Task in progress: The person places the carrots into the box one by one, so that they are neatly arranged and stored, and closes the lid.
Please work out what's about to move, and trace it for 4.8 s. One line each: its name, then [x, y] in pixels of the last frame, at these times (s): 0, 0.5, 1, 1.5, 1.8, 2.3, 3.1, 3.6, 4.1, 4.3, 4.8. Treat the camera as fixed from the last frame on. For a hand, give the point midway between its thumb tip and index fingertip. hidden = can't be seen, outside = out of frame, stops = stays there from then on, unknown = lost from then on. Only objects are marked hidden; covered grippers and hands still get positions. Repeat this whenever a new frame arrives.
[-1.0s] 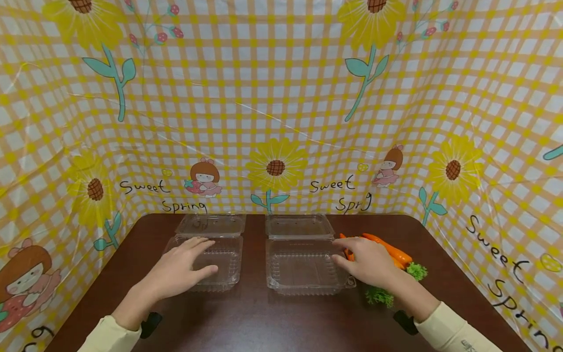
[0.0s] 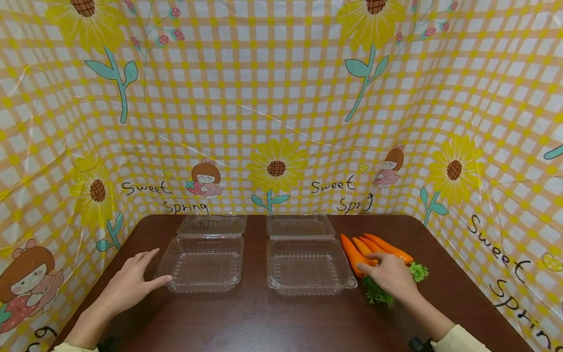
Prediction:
orange carrot with green top: [355, 256] [355, 256] [355, 256] [353, 256] [354, 255] [362, 246] [334, 225] [308, 220] [274, 217] [260, 218] [228, 230]
right hand: [373, 258] [374, 262] [371, 267] [371, 267] [374, 267] [384, 257] [355, 231] [329, 221] [297, 219] [283, 218] [256, 231]

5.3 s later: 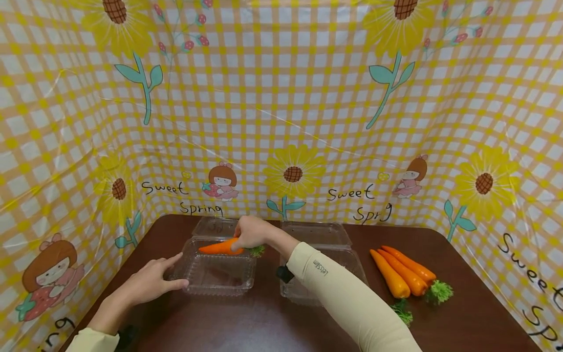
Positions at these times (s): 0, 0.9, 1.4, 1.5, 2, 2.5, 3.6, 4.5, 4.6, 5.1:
orange carrot with green top: [224, 248] [218, 259] stops
right hand: [249, 245] [253, 255] [252, 255] [252, 253] [281, 236] [333, 234] [383, 248] [403, 265] [404, 267] [406, 279]

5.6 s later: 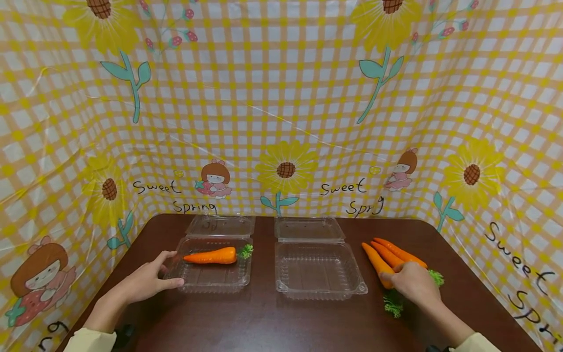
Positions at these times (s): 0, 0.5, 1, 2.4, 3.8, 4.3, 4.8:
yellow-orange carrot with green top: [381, 266] [381, 267] [376, 259] [331, 223] [256, 228] [228, 242] [216, 254]
right hand: [400, 278] [398, 278] [397, 270] [353, 229] [282, 232] [257, 242] [249, 253]

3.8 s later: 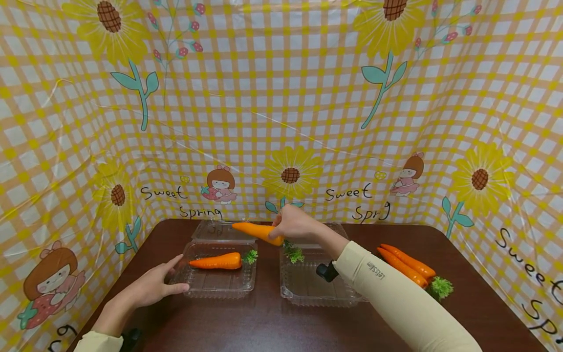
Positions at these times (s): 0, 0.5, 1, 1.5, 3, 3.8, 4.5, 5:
yellow-orange carrot with green top: [260, 233] [233, 246] [221, 259] [215, 274] stops
left hand: [204, 266] [203, 267] [203, 267] [204, 268] [206, 246] [212, 241] [212, 238] [209, 227]
right hand: [286, 237] [261, 247] [253, 258] [243, 270] [256, 242] [271, 233] stops

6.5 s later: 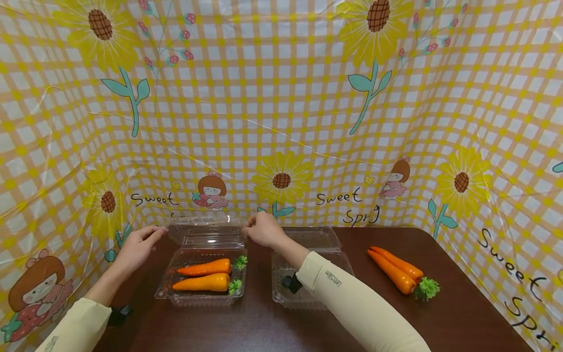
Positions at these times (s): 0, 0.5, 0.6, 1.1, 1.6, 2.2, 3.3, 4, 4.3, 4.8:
clear plastic clamshell box: [207, 260] [205, 268] stops
left hand: [184, 228] [180, 243] [179, 246] [181, 262] [183, 273] [183, 285] [184, 293] stops
right hand: [259, 231] [258, 247] [258, 250] [259, 263] [259, 272] [263, 276] [261, 286] [254, 290] [257, 286] [253, 290]

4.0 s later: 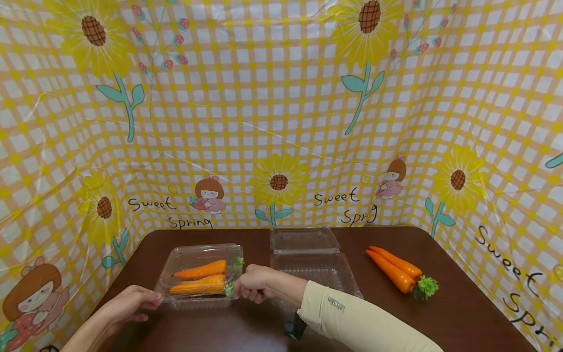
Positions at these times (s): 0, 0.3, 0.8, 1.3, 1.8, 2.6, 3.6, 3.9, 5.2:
left hand: [181, 296] [180, 295] [180, 294] [179, 295] [179, 292] [193, 266] [281, 269] [296, 278] [296, 278]
right hand: [253, 292] [255, 289] [252, 292] [254, 292] [253, 290] [272, 268] [326, 254] [340, 252] [394, 261]

